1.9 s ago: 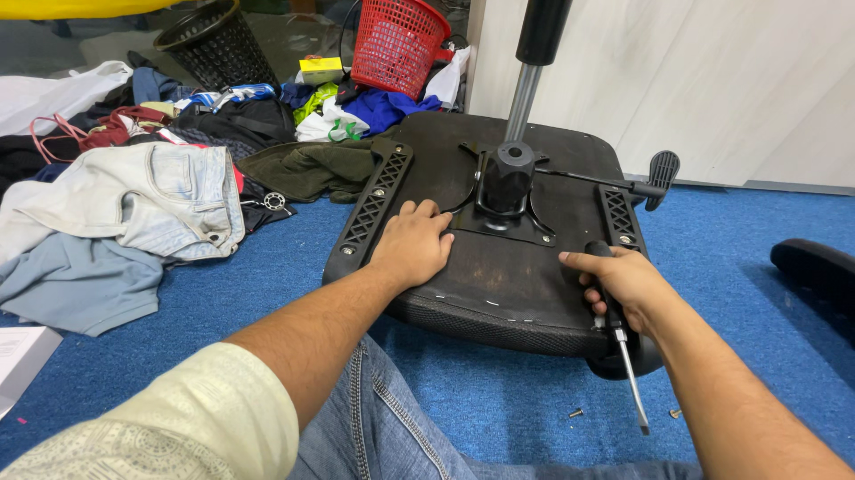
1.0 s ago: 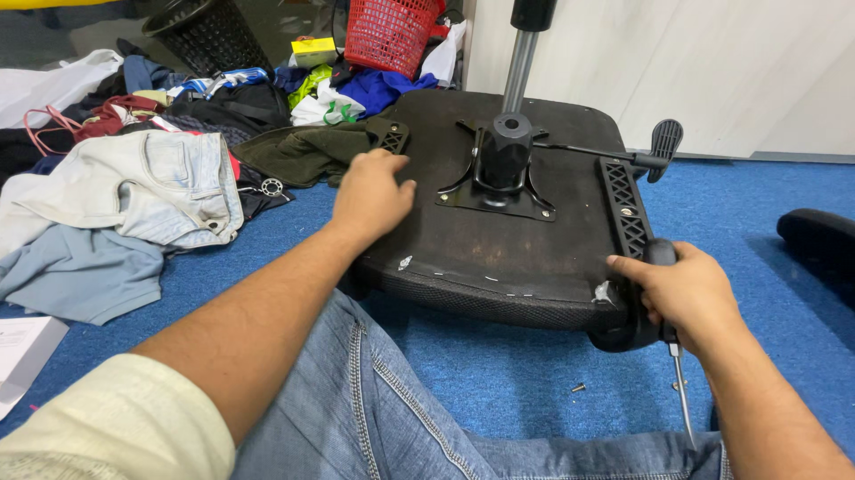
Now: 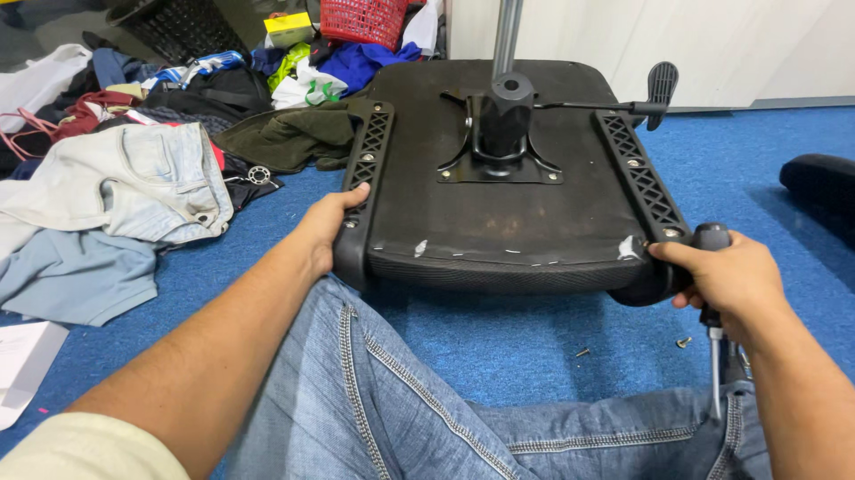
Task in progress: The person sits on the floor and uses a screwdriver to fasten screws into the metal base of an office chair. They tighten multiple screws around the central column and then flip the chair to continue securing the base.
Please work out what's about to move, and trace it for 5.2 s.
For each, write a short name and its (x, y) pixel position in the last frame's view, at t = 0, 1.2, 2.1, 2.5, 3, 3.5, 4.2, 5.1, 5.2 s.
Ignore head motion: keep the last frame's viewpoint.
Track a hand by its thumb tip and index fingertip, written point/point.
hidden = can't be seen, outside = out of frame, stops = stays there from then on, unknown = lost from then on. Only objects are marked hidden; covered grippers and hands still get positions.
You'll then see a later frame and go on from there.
black office chair seat with armrests and column: (500, 163) (544, 183) (576, 175) (585, 162) (603, 165) (611, 166) (617, 165) stops
black-handled flathead screwdriver: (713, 324) (661, 372) (680, 340) (769, 285) (767, 241) (765, 196) (800, 265) (644, 269) (632, 273)
left hand: (366, 187)/(381, 203) (409, 188)/(352, 210) (407, 131)/(410, 150) (421, 172)/(422, 196) (454, 195)/(442, 213) (466, 189)/(385, 210) (469, 176)/(386, 154) (451, 127)/(444, 151) (451, 130)/(444, 153)
right hand: (656, 251)/(673, 258) (641, 272)/(637, 285) (708, 239)/(692, 247) (743, 197)/(726, 212) (733, 191)/(728, 206) (703, 201)/(741, 209) (738, 266)/(792, 265) (594, 300)/(640, 225) (595, 299)/(633, 222)

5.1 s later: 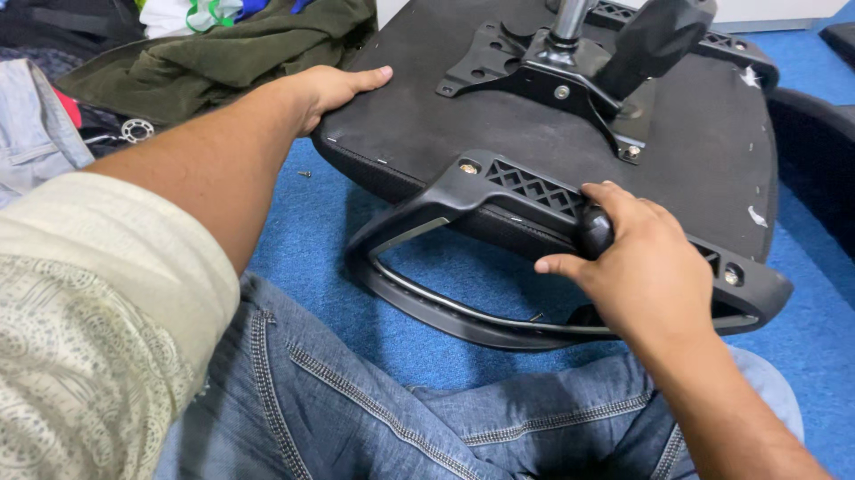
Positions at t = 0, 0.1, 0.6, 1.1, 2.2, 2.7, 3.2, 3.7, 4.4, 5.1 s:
black office chair seat with armrests and column: (574, 117) (572, 119) (531, 128) (470, 115) (501, 104) (519, 95) (500, 118) (486, 140) (502, 158) (484, 146)
black-handled flathead screwdriver: (594, 237) (583, 242) (589, 246) (605, 182) (595, 305) (621, 286) (683, 285) (707, 267) (578, 186) (560, 185)
left hand: (390, 74)/(384, 103) (390, 78)/(384, 105) (352, 116)/(352, 146) (328, 191)/(345, 222) (426, 171)/(436, 196) (391, 111)/(406, 130) (415, 190)/(418, 203) (453, 242)/(433, 267) (348, 178)/(310, 174) (318, 183)/(291, 204)
right hand: (543, 271)/(592, 190) (545, 270)/(586, 186) (556, 269)/(578, 198) (583, 220)/(574, 146) (607, 193)/(591, 222) (617, 200)/(634, 199) (662, 209)/(671, 192) (676, 205)/(682, 183) (546, 214)/(581, 184) (528, 213)/(557, 182)

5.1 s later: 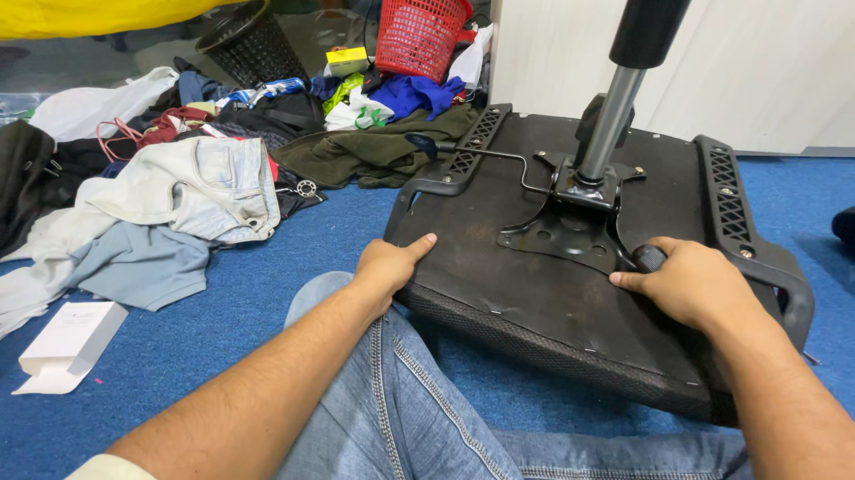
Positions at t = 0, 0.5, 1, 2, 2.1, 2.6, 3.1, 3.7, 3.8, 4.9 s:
black-handled flathead screwdriver: (651, 260) (652, 262) (648, 259) (721, 315) (699, 310) (664, 288) (662, 289) (584, 265) (576, 263) (457, 252)
silver screw: (838, 455) (838, 455) (838, 455) (838, 455) (838, 455) (838, 455) (838, 455) (840, 461) (842, 458) (531, 230)
left hand: (432, 239)/(406, 254) (575, 258)/(559, 221) (577, 260)/(567, 257) (683, 269)/(660, 266) (707, 252)/(685, 258) (713, 274)/(705, 278) (718, 280)/(708, 272) (620, 230)/(605, 229) (610, 230)/(593, 228) (495, 240)/(473, 211)
right hand: (616, 282)/(647, 257) (618, 281)/(647, 252) (613, 281)/(642, 250) (657, 217)/(667, 235) (700, 187)/(675, 225) (840, 298)/(821, 295) outside (837, 447)/(842, 445) (832, 451)/(840, 444) (535, 220)/(544, 213)

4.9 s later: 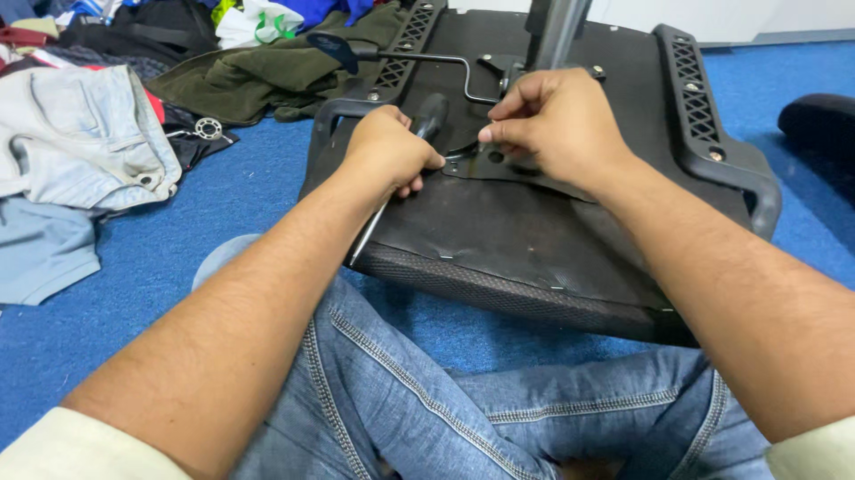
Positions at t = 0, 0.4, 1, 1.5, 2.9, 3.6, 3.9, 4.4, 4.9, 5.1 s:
black-handled flathead screwdriver: (397, 180) (404, 181) (404, 185) (404, 169) (496, 21) (498, 27) (494, 24) (483, 26) (477, 31) (470, 29)
silver screw: (484, 141) (448, 162) (454, 167) (462, 155) (462, 147) (462, 148) (462, 146) (459, 153) stops
left hand: (440, 161)/(411, 128) (445, 162)/(420, 130) (448, 167)/(422, 138) (450, 148)/(429, 128) (457, 151)/(457, 143) (459, 152)/(457, 142) (451, 154)/(455, 144) (513, 35)/outside (453, 168)/(448, 143) (455, 159)/(447, 152)
right hand: (485, 131)/(495, 123) (458, 160)/(453, 144) (462, 165)/(466, 151) (464, 116)/(471, 123) outside outside outside outside outside outside

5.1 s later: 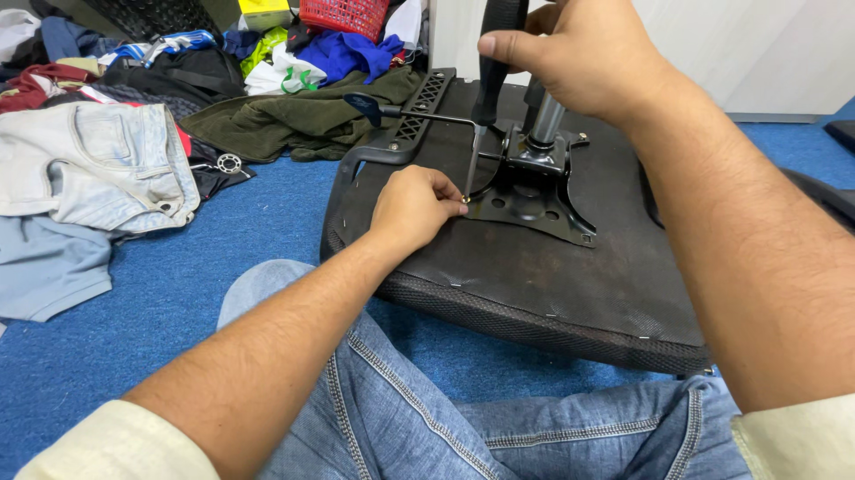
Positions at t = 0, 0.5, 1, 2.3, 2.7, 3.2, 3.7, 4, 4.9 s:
right hand: (495, 47)/(502, 27) (488, 41)/(507, 20) (489, 38)/(493, 7) (472, 37)/(503, 16) (469, 22)/outside (484, 21)/outside (477, 27)/outside (488, 16)/(492, 12) (490, 36)/(515, 37)

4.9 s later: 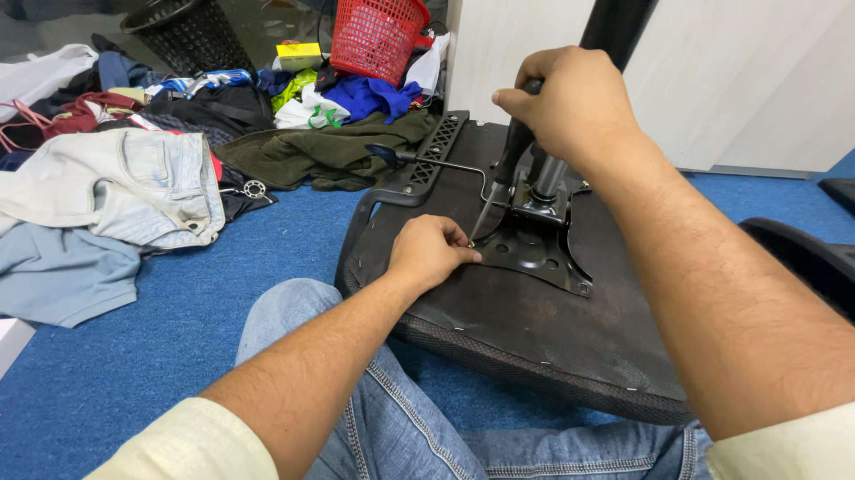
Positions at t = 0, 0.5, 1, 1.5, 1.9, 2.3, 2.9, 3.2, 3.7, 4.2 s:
right hand: (501, 99)/(524, 100) (499, 107)/(515, 69) (506, 105)/(502, 61) (505, 91)/(490, 52) (486, 94)/(508, 86) (487, 103)/(506, 86) (483, 107)/(495, 71) (498, 99)/(506, 80) (483, 100)/(509, 94) (492, 103)/(503, 66)

